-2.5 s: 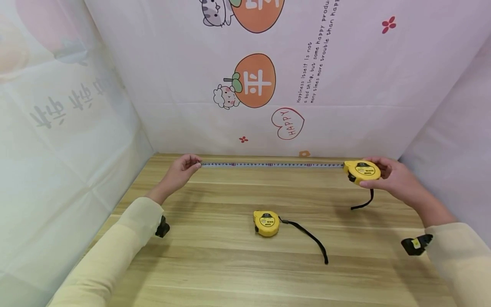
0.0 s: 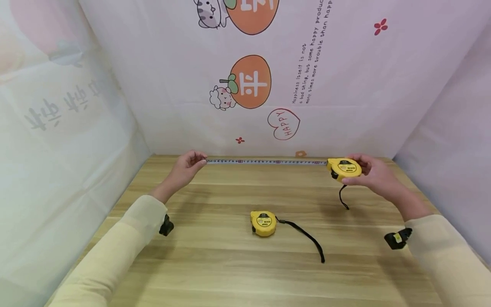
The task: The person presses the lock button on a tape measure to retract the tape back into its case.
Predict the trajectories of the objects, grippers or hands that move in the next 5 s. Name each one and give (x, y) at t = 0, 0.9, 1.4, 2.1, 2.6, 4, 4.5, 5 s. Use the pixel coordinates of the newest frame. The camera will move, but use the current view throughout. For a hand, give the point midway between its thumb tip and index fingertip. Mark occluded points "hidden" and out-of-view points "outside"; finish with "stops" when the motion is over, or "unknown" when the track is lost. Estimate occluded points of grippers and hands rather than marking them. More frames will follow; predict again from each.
yellow tape measure with black strap: (345, 169) (342, 168) (340, 167) (337, 166) (335, 166) (331, 166) (328, 165) (325, 164)
left hand: (211, 160) (214, 159) (215, 159) (218, 158) (220, 158) (226, 159) (229, 158) (231, 157)
right hand: (351, 169) (346, 169) (344, 169) (341, 167) (339, 167) (334, 166) (332, 165) (330, 165)

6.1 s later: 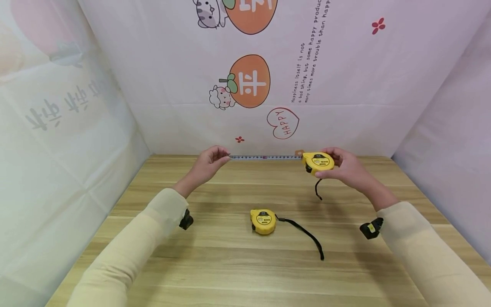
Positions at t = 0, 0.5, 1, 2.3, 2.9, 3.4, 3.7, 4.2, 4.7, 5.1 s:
yellow tape measure with black strap: (318, 163) (315, 161) (312, 162) (304, 162) (299, 161) (297, 161) (296, 161) (294, 162) stops
left hand: (234, 156) (236, 156) (238, 156) (241, 157) (244, 156) (246, 156) (247, 156) (249, 156) stops
right hand: (322, 163) (319, 163) (317, 163) (307, 164) (301, 163) (300, 163) (299, 164) (297, 163) stops

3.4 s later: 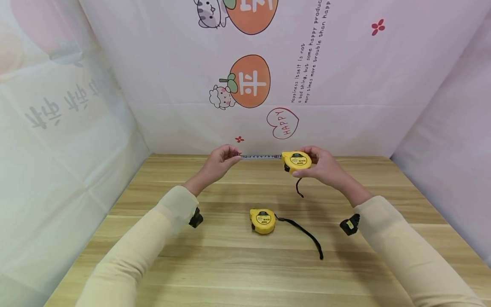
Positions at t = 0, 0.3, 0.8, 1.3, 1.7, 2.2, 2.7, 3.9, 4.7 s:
yellow tape measure with black strap: (297, 161) (296, 161) (294, 162) (291, 161) (291, 161) (289, 161) (288, 161) (286, 161) (283, 161)
left hand: (246, 156) (247, 156) (249, 156) (249, 155) (251, 157) (252, 157) (254, 157) stops
right hand: (300, 163) (299, 163) (297, 163) (295, 163) (294, 163) (292, 163) (291, 163) (289, 163) (286, 164)

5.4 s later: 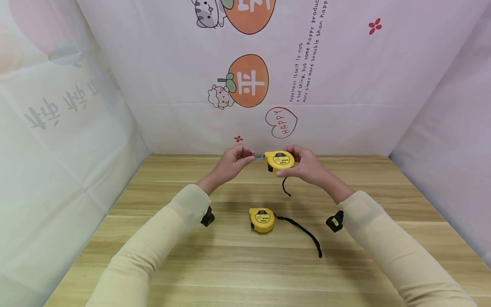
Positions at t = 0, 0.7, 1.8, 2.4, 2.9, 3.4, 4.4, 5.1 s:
left hand: (259, 156) (262, 157) (265, 157) (265, 158) (266, 158) (268, 159) stops

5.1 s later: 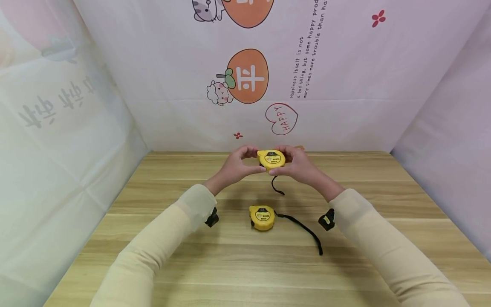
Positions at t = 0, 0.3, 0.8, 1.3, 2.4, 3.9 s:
yellow tape measure with black strap: (272, 159) (270, 162) (269, 168) (268, 175) (266, 181) (264, 188)
left hand: (267, 160) (267, 163) (266, 169) (265, 176) (264, 182) (263, 189)
right hand: (275, 162) (274, 165) (273, 170) (272, 178) (270, 184) (268, 190)

